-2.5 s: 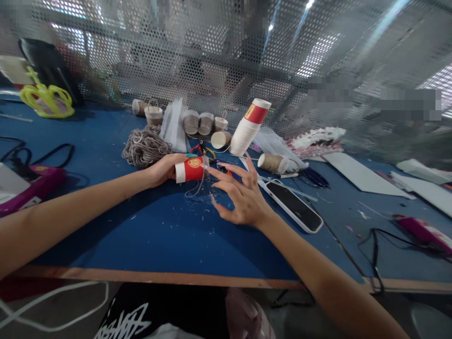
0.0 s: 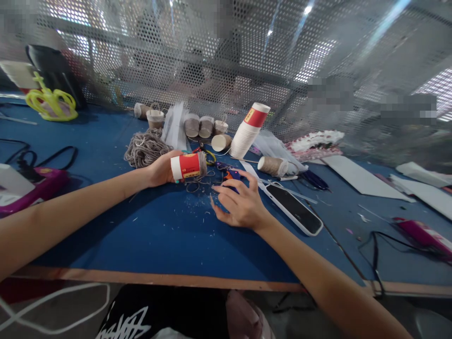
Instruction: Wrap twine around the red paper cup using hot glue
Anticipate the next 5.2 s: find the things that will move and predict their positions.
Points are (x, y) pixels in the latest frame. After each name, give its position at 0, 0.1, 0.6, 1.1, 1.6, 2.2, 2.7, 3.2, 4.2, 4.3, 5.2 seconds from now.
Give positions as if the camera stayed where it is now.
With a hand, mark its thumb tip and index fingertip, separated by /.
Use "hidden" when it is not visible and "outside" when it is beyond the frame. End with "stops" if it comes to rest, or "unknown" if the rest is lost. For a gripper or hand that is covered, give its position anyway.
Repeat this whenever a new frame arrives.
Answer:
red paper cup partly wrapped in twine: (189, 167) (191, 167) (202, 167) (199, 172) (197, 170) (198, 167) (198, 167) stops
blue hot glue gun: (232, 173) (232, 173) (232, 173) (232, 173) (232, 173) (232, 172) (247, 161) (241, 164) stops
left hand: (186, 152)/(194, 163) (188, 153)/(195, 164) (196, 162)/(202, 163) (198, 184)/(203, 167) (195, 182)/(205, 171) (200, 178)/(202, 165) (198, 179)/(203, 166) (202, 180)/(203, 167) stops
right hand: (215, 201)/(215, 201) (217, 197)/(219, 189) (211, 205)/(222, 166) (208, 211)/(218, 172) (209, 208)/(215, 171) (222, 172)/(236, 183) (235, 167)/(242, 175) (228, 177)/(247, 175) (230, 178)/(247, 176) (230, 178)/(248, 176) (233, 176)/(249, 175)

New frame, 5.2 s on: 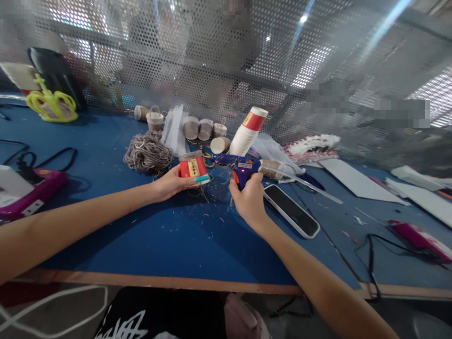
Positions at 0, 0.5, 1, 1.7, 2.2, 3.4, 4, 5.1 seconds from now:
red paper cup partly wrapped in twine: (193, 169) (198, 166) (196, 173) (192, 168) (193, 171) (192, 172) (191, 166) (192, 159)
blue hot glue gun: (241, 166) (235, 179) (228, 178) stops
left hand: (200, 181)/(199, 169) (195, 172)/(195, 163) (197, 163)/(194, 164) (188, 154)/(192, 160) (191, 158)/(195, 163) (190, 157)/(195, 164) (186, 151)/(191, 158) (197, 169)/(193, 156)
right hand: (231, 178)/(247, 177) (230, 171)/(245, 174) (214, 192)/(217, 184) (216, 197)/(217, 195) (213, 195)/(214, 193) (216, 199)/(216, 201) (224, 189)/(230, 189) (234, 171)/(247, 168)

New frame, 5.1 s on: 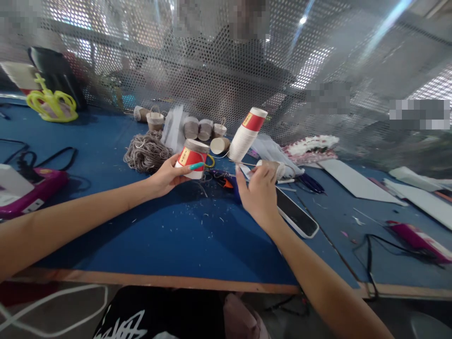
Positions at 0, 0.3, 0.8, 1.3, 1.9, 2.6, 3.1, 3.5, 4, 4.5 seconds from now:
red paper cup partly wrapped in twine: (192, 159) (192, 162) (191, 166) (193, 170) (194, 170) (193, 169) (192, 168) (194, 169) (193, 175) (202, 179)
blue hot glue gun: (229, 180) (229, 180) (236, 170) (239, 165) (236, 165) (239, 165) (240, 164) (240, 164) (232, 177) (235, 174)
left hand: (197, 169)/(193, 156) (196, 174)/(194, 158) (197, 173)/(197, 164) (200, 177)/(200, 166) (200, 177)/(201, 167) (199, 176)/(199, 166) (199, 176)/(198, 166) (199, 177)/(200, 167) (194, 165)/(196, 178) (205, 181)/(202, 183)
right hand: (234, 171)/(247, 168) (219, 183)/(233, 190) (230, 177)/(236, 184) (230, 178)/(239, 179) (228, 179)/(236, 180) (231, 178)/(240, 181) (234, 178)/(242, 181) (232, 176)/(239, 178) (229, 176)/(243, 170) (218, 197)/(223, 186)

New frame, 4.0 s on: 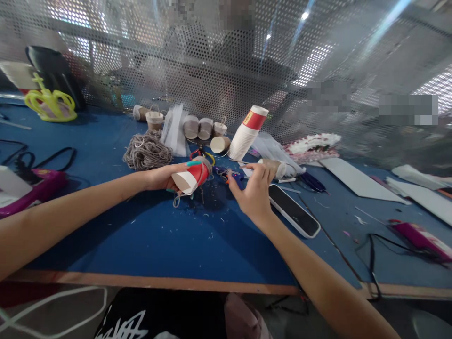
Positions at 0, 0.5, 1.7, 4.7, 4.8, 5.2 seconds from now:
red paper cup partly wrapped in twine: (192, 176) (202, 180) (195, 189) hidden hidden hidden
left hand: (193, 165)/(196, 178) (204, 182)/(202, 184) (197, 178)/(199, 186) unknown
right hand: (229, 176)/(243, 170) (218, 198)/(223, 186) (221, 212)/(224, 207) (227, 210)/(227, 210) (227, 209)/(227, 206) (223, 208)/(223, 203)

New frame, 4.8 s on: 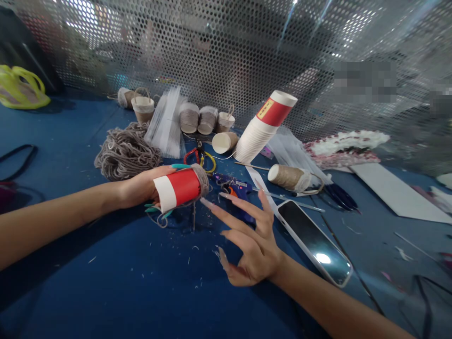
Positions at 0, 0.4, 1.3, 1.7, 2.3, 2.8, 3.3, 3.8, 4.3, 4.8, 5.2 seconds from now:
red paper cup partly wrapped in twine: hidden hidden (179, 183) (180, 181) (186, 184) (190, 190) (191, 194) (186, 180) (184, 190) (187, 184) (185, 181)
right hand: (222, 243)/(222, 242) (216, 241)/(218, 232) (220, 246)/(221, 242) (212, 242)/(218, 237) (227, 237)/(234, 226) (215, 237)/(219, 234) (215, 241)/(220, 240) (216, 239)/(216, 236) (223, 232)/(227, 223) (225, 247)/(221, 244) (225, 193)/(249, 190)

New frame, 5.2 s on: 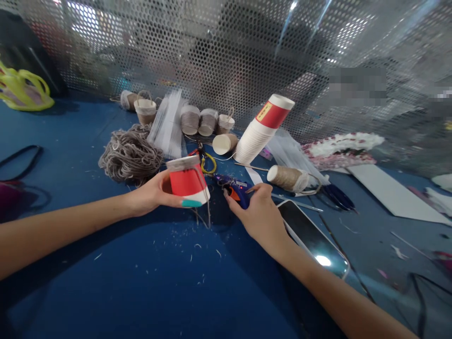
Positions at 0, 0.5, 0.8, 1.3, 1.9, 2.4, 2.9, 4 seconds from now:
blue hot glue gun: (237, 189) (243, 183) (247, 182) (247, 185) (243, 185) stops
left hand: (191, 202)/(196, 178) (187, 199)/(193, 175) (183, 200)/(195, 179) (191, 193)/(195, 175) (198, 204)/(201, 186) (197, 205)/(199, 184) (197, 206)/(199, 187) (192, 194)/(191, 173)
right hand: (226, 193)/(249, 190) (238, 189)/(257, 181) (234, 195)/(266, 178) (234, 203)/(273, 192) (234, 204)/(263, 192) (236, 203)/(261, 193) (238, 201)/(262, 192) (236, 189)/(257, 186)

